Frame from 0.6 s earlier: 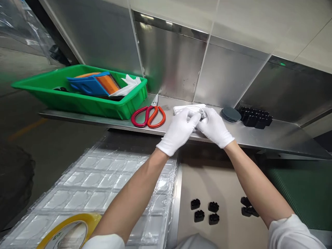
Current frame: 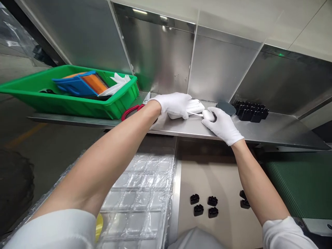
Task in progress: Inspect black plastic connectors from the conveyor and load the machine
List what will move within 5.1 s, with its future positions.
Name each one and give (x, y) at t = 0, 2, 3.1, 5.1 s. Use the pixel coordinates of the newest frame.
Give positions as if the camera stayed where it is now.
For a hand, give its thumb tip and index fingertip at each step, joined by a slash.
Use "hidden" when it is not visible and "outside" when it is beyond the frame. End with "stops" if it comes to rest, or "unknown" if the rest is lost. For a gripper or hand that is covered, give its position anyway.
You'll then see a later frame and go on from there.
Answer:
white power bank with cable: (191, 108) outside hidden (92, 113)
left hand: (188, 121)/(192, 107) (51, 95)/(80, 79) unknown
right hand: (204, 121)/(204, 115) (200, 117)/(203, 101) (75, 138)/(95, 120) (232, 246)/(228, 248)

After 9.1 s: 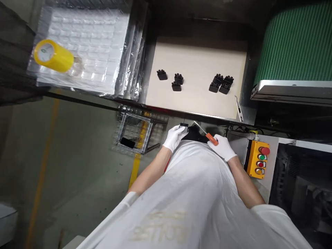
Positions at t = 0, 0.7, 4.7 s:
black plastic connector: (162, 75) (162, 75) (162, 85)
left hand: (186, 128)/(183, 128) (181, 125)/(178, 125) (166, 88)/(162, 85)

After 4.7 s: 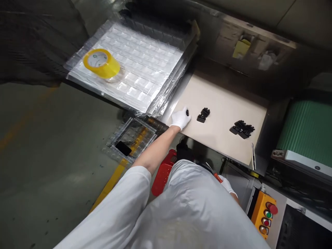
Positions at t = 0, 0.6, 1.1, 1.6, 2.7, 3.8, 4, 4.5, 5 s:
orange-handled screwdriver-like tool: hidden (205, 165) (203, 165) (191, 159) (183, 169) (183, 163) (183, 163) (186, 172) (200, 175)
black plastic connector: (187, 113) (188, 115) (178, 150) (179, 144) (166, 154) (131, 116) hidden hidden hidden
left hand: (190, 116)/(187, 111) (191, 120)/(190, 111) (178, 154)/(179, 147) (177, 146)/(181, 140) (164, 158)/(169, 154) (134, 117)/(134, 117) (150, 134)/(151, 133) (172, 153)/(174, 145) (197, 126)/(198, 115)

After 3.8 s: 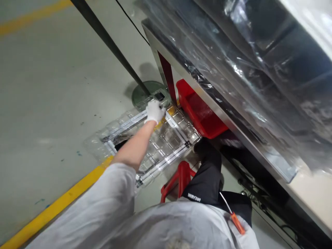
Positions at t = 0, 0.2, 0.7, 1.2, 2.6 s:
orange-handled screwdriver-like tool: (232, 223) (231, 220) outside outside (238, 234)
black plastic connector: outside outside outside outside (215, 192)
left hand: (165, 111)/(164, 110) (184, 148)/(184, 145) (220, 199)/(223, 184) outside (219, 204)/(215, 191)

